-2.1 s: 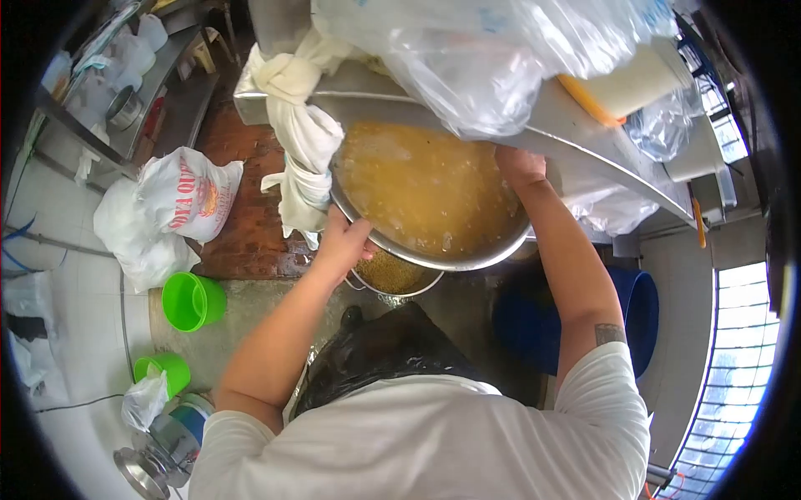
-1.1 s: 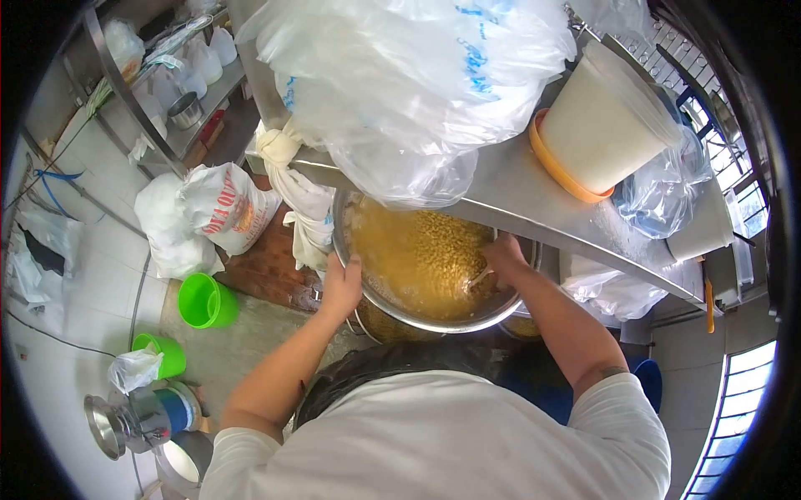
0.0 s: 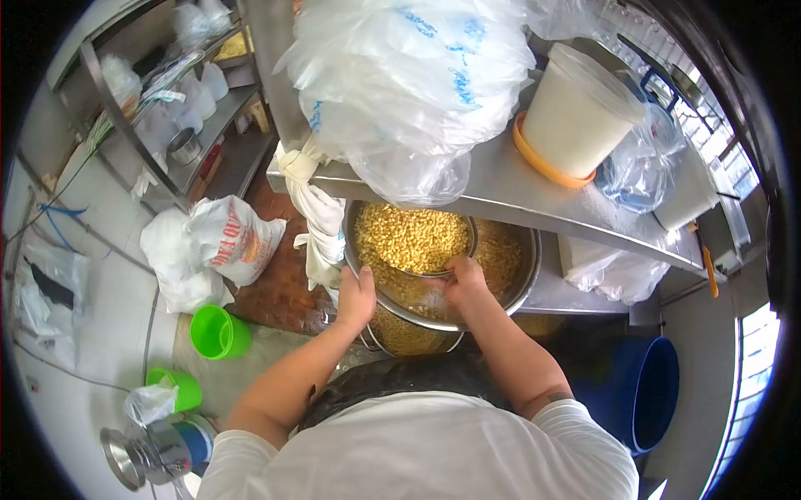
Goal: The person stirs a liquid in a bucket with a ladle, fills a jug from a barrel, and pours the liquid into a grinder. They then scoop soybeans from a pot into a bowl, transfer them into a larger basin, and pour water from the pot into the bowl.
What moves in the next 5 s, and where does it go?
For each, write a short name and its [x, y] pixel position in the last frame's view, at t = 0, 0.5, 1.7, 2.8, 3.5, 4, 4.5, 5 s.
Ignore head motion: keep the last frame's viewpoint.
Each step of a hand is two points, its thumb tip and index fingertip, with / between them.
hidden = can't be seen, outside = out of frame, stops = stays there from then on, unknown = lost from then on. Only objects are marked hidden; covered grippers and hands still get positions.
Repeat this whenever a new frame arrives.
large steel basin: [441, 254] [419, 256] [464, 261] [439, 258] [436, 259] [458, 263] stops
small steel strainer bowl: [416, 237] [491, 272] [495, 379] [492, 364] hidden hidden [465, 265] [443, 269]
left hand: [365, 265]/[359, 266] [370, 267]/[366, 263] [370, 267]/[370, 262] [371, 266]/[366, 255] [373, 271]/[354, 257] [402, 218]/[400, 204] [406, 243]/[394, 251] [427, 239]/[419, 248]
right hand: [449, 259]/[443, 252] [510, 313]/[506, 300] [501, 410]/[507, 398] [495, 391]/[496, 389] [512, 211]/[515, 196] [512, 202]/[511, 191] [508, 253]/[509, 245] [479, 271]/[474, 263]

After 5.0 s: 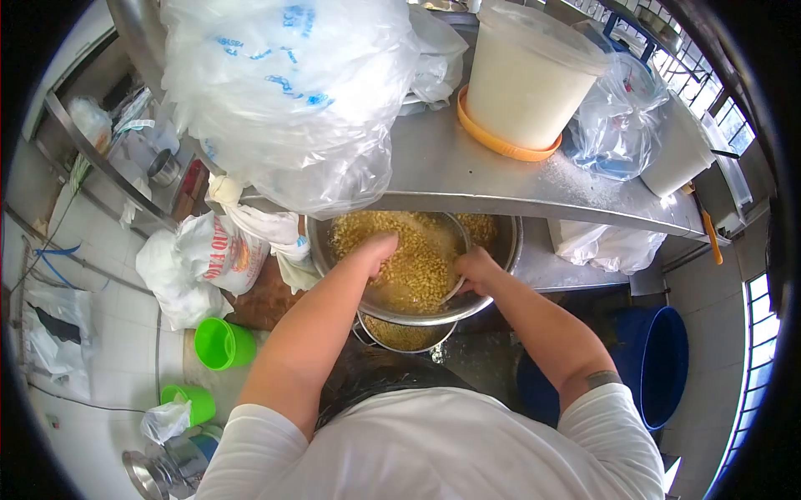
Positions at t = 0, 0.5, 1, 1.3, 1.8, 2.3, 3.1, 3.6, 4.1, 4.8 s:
large steel basin: [416, 256] [416, 256] [389, 256] [404, 250] [424, 255] [446, 253] [452, 250] [428, 254] [415, 257] [415, 257]
small steel strainer bowl: [417, 260] [395, 245] [477, 241] [565, 296] [551, 375] [454, 320] [475, 340] [551, 290] [504, 270] [442, 245]
left hand: [398, 231]/[393, 240] [379, 205]/[374, 199] [377, 255]/[369, 259] [382, 264]/[372, 269] [388, 267]/[377, 272] [388, 264]/[376, 272] [382, 260]/[369, 270] [367, 255]/[361, 253] [389, 216]/[379, 193] [385, 242]/[382, 244]
right hand: [454, 259]/[450, 250] [426, 261]/[422, 255] [505, 275]/[502, 262] [568, 349]/[571, 332] [547, 412]/[555, 399] [463, 327]/[478, 304] [482, 362]/[483, 357] [567, 333]/[568, 318] [469, 181]/[468, 164] [481, 231]/[485, 206]

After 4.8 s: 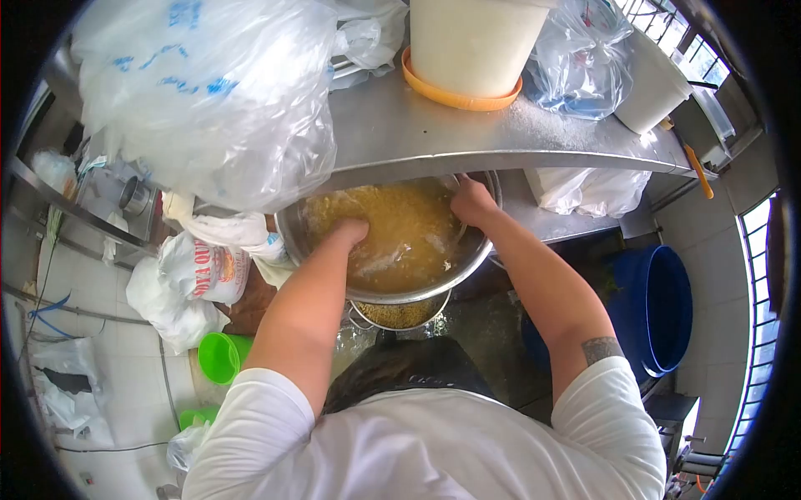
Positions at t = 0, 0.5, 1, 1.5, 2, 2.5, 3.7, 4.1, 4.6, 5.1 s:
large steel basin: [388, 232] [388, 232] [398, 233] [398, 226] [415, 223] [409, 224] [410, 219] [409, 224] [395, 219] [406, 223]
small steel strainer bowl: [419, 215] [383, 238] [393, 212] [539, 250] [574, 328] [480, 299] [488, 307] [549, 308] [552, 283] [545, 290]
left hand: [361, 222]/[359, 226] [371, 209]/[366, 215] [319, 218]/[312, 231] [352, 242]/[343, 256] [355, 244]/[346, 257] [355, 244]/[345, 257] [350, 242]/[343, 250] [330, 245]/[301, 229] [322, 256]/[312, 251] [316, 258]/[311, 242]
right hand: [457, 194]/[458, 168] [417, 245]/[413, 234] [438, 226]/[432, 213] [567, 298]/[568, 280] [579, 370]/[586, 353] [502, 319]/[515, 299] [495, 333]/[495, 328] [553, 341]/[549, 333] [566, 320]/[568, 309] [554, 326]/[557, 313]

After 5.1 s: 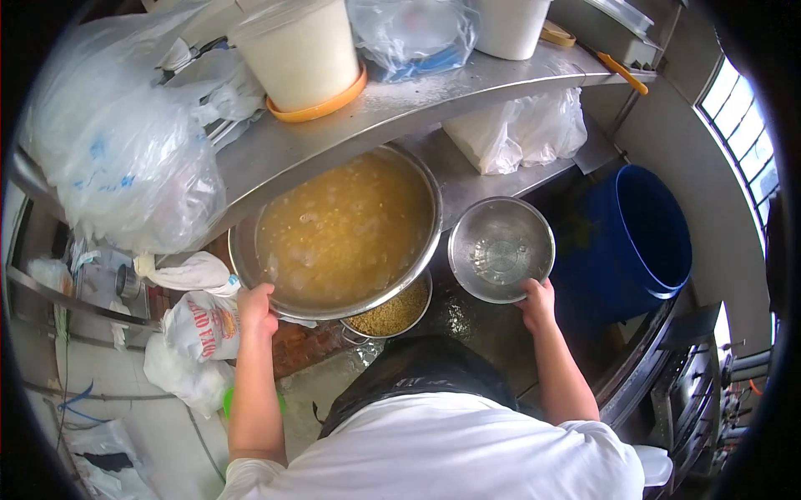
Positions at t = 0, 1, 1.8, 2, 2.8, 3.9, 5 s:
large steel basin: [335, 230] [371, 228] [375, 223] [374, 222] [373, 236] [375, 233] [384, 229]
left hand: [272, 284]/[266, 272] [277, 262]/[268, 249] [276, 244]/[269, 228] [275, 246]/[265, 230] [278, 268]/[258, 252] [274, 253]/[265, 237] [280, 244]/[272, 224]
right hand: [524, 282]/[524, 268] [517, 279]/[526, 260] [518, 267]/[526, 248] [517, 270]/[526, 252] [518, 275]/[526, 257] [523, 274]/[530, 256] [525, 279]/[532, 261]

